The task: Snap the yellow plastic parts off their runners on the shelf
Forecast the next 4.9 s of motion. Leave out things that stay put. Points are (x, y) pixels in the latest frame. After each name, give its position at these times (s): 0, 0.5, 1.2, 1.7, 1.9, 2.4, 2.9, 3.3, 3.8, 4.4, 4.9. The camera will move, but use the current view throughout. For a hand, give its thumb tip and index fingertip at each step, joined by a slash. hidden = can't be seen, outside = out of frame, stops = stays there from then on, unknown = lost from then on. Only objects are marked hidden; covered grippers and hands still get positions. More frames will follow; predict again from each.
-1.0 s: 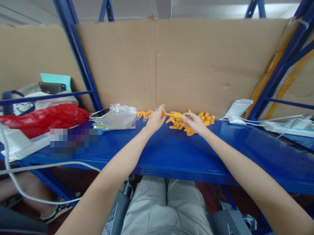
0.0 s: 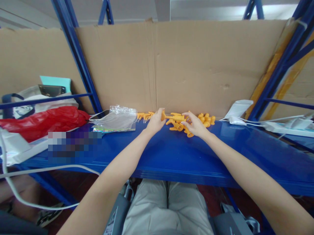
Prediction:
yellow plastic body piece: (179, 118) (179, 119) (180, 118) (180, 118) (180, 118) (178, 118) (179, 117) (178, 117) (181, 117) (211, 110) (212, 116)
right hand: (180, 121)/(180, 116) (180, 119)/(181, 119) (182, 122)/(179, 115) (182, 121)/(180, 115) (182, 121)/(180, 115) (181, 118)/(182, 117) (181, 119)/(182, 115) (181, 117)/(182, 116) (184, 122)/(183, 117) (208, 114)/(211, 114) unknown

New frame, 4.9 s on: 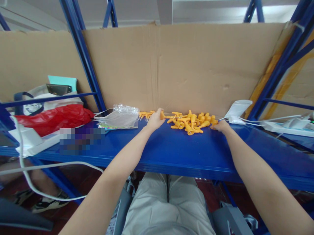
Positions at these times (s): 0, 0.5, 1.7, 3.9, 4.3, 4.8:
yellow plastic body piece: hidden hidden hidden hidden (183, 122) (183, 112)
yellow T-shaped plastic stem: hidden hidden hidden hidden (175, 118) (172, 109)
left hand: (164, 119)/(163, 111) (162, 118)/(165, 109) (176, 127)/(183, 120) unknown

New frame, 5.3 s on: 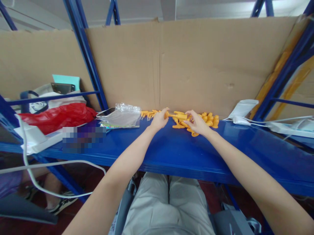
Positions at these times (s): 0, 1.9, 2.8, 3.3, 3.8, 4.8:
yellow plastic body piece: (182, 116) (217, 122) (211, 124) hidden hidden hidden
left hand: (166, 118)/(169, 110) (163, 121)/(166, 117) (165, 120)/(170, 118) (173, 119)/(179, 118) (189, 128)/(186, 127) (186, 123)/(186, 123)
right hand: (183, 120)/(184, 115) (211, 125)/(216, 126) (208, 122)/(210, 123) (179, 121)/(182, 129) (179, 120)/(187, 126) (184, 115)/(188, 122)

